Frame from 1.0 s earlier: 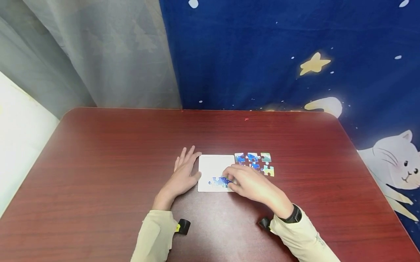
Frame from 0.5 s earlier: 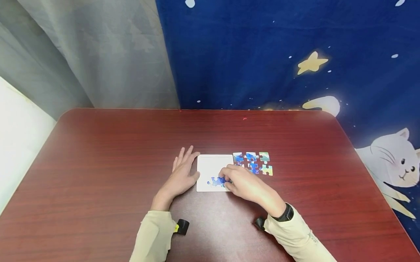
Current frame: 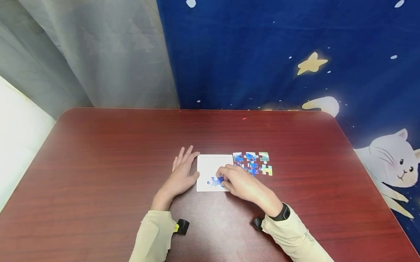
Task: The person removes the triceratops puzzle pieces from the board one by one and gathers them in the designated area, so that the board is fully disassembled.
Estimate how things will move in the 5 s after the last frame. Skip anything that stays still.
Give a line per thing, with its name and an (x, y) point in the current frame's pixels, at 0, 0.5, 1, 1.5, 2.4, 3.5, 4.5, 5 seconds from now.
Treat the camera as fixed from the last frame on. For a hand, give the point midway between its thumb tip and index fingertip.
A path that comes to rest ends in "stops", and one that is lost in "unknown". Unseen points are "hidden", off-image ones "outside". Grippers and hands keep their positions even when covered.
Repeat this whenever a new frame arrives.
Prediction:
dark blue puzzle edge piece: (216, 182) (216, 182) (217, 181) (216, 181) (216, 181) (216, 182) (224, 175) (249, 173)
right hand: (216, 181) (217, 180) (219, 181) (219, 180) (219, 181) (217, 183) (226, 175) (252, 173)

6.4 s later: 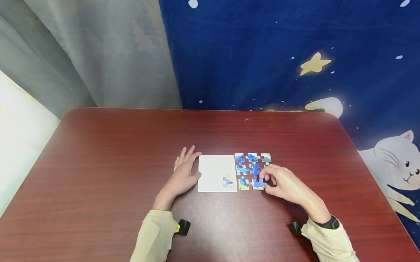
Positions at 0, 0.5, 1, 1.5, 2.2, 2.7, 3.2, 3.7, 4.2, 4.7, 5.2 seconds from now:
right hand: (261, 184) (260, 184) (259, 184) (260, 185) (251, 177) (226, 183) stops

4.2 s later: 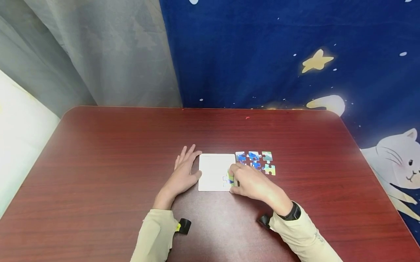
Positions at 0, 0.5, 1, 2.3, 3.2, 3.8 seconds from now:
green and blue puzzle corner piece: (229, 181) (228, 181) (228, 181) (240, 177) (274, 182) (274, 185)
right hand: (228, 185) (227, 184) (227, 184) (240, 179) (274, 184) (274, 187)

